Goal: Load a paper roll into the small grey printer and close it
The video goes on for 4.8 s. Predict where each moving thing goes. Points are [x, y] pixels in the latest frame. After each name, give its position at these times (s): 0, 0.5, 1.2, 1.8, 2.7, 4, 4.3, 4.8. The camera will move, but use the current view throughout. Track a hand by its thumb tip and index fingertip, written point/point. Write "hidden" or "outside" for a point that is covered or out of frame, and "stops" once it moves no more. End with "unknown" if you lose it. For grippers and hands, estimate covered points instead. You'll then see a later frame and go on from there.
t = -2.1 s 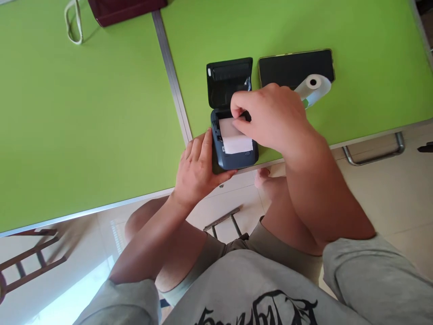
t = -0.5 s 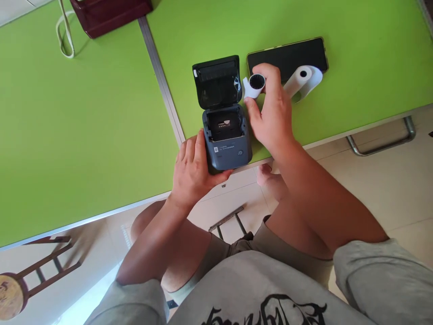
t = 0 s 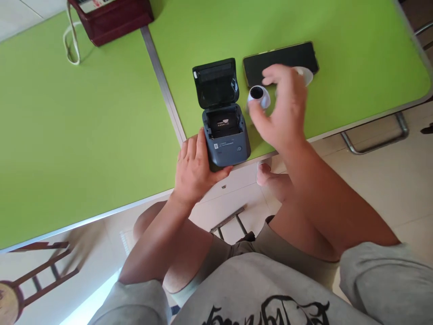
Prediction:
white paper roll with narrow core: [304, 76] [292, 80] [229, 114] [219, 129] [226, 130] hidden hidden hidden
left hand: [235, 166]/[203, 128] [234, 165]/[206, 127] [235, 167]/[207, 128] [231, 165]/[217, 132] [227, 165]/[224, 143] [230, 165]/[217, 130] stops
right hand: [257, 101]/[259, 76] [282, 88]/[281, 73] [231, 119]/[220, 107] [228, 131]/[227, 139] unknown

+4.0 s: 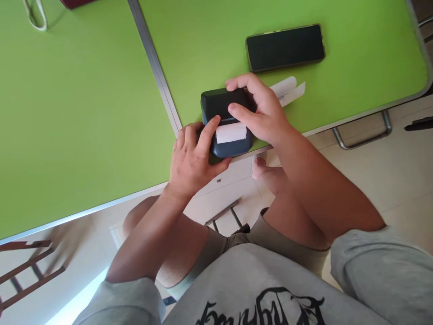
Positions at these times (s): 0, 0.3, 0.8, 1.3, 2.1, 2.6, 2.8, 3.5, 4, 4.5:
left hand: [228, 158]/[216, 119] [227, 158]/[217, 119] [228, 157]/[216, 118] [226, 157]/[221, 121] [229, 159]/[208, 119] [237, 160]/[205, 118] [237, 161]/[207, 120] [236, 161]/[204, 114] [233, 160]/[207, 113] [236, 163]/[205, 115]
right hand: [223, 109]/[225, 95] [231, 95]/[226, 94] [232, 96]/[226, 88] [223, 115]/[222, 93] [242, 94]/[233, 91] [245, 93]/[235, 94] [244, 93]/[235, 93] [243, 93]/[234, 91] [228, 113]/[230, 87] [232, 67]/[233, 71]

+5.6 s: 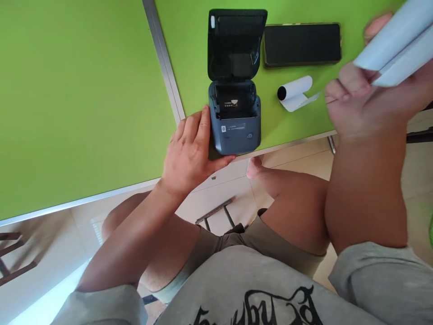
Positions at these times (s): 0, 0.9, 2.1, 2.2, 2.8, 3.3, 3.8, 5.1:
white paper roll with wide black core: [295, 88] [295, 88] [285, 112] [296, 96] [277, 95] [246, 94] [238, 84] [235, 102]
white paper roll with narrow core: [396, 45] [328, 78] [341, 71] stops
left hand: [240, 160]/[211, 107] [237, 158]/[211, 104] [236, 158]/[212, 104] [236, 158]/[213, 104] [238, 159]/[213, 103] [233, 157]/[227, 115] stops
right hand: [426, 13]/[360, 34] [323, 82]/[302, 55] [279, 120]/[285, 106] [289, 111]/[293, 85] [274, 95]/[269, 76] [249, 104]/[254, 43] [244, 98]/[235, 88] [235, 98]/[234, 103]

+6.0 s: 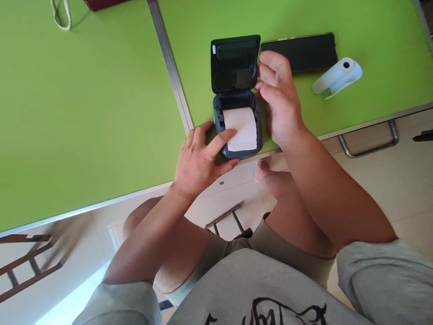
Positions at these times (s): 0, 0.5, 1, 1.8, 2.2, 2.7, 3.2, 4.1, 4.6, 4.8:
white paper roll with wide black core: [239, 121] hidden hidden hidden hidden hidden hidden [239, 114] [237, 117] [242, 90]
left hand: [236, 159]/[232, 131] [238, 160]/[229, 120] [241, 161]/[230, 121] [245, 161]/[215, 112] [245, 164]/[217, 113] [243, 163]/[219, 115] [245, 162]/[216, 114] [244, 165]/[215, 114] [245, 163]/[214, 116] [245, 162]/[215, 116]
right hand: [256, 90]/[255, 59] [248, 100]/[247, 85] [236, 117]/[236, 100] [268, 79]/[260, 88] [251, 83]/[253, 94] [266, 80]/[252, 95] [246, 91]/[261, 95] [240, 85]/[242, 91] [242, 118]/[231, 108] [250, 97]/[244, 79]

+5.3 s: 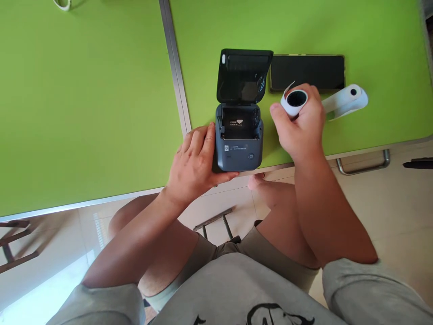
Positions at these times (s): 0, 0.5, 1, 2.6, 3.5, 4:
white paper roll with wide black core: [294, 102] [284, 105] stops
white paper roll with narrow core: [345, 100] [345, 100] [345, 98] [239, 129] hidden hidden
left hand: [243, 178]/[216, 123] [243, 177]/[217, 122] [242, 176]/[219, 122] [240, 175]/[219, 125] [230, 169]/[235, 146] [232, 172]/[232, 133]
right hand: [270, 106]/[284, 108] [269, 117]/[275, 87] [321, 110]/[357, 77] [249, 133]/[245, 146] unknown

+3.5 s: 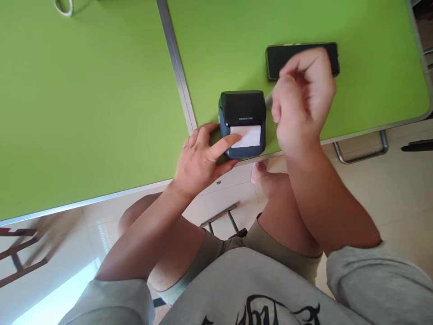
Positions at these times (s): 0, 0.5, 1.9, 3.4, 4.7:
white paper roll with narrow core: hidden hidden hidden [332, 75] [323, 79]
left hand: [234, 158]/[237, 135] [236, 161]/[234, 122] [243, 161]/[217, 112] [241, 161]/[220, 117] [246, 161]/[220, 118]

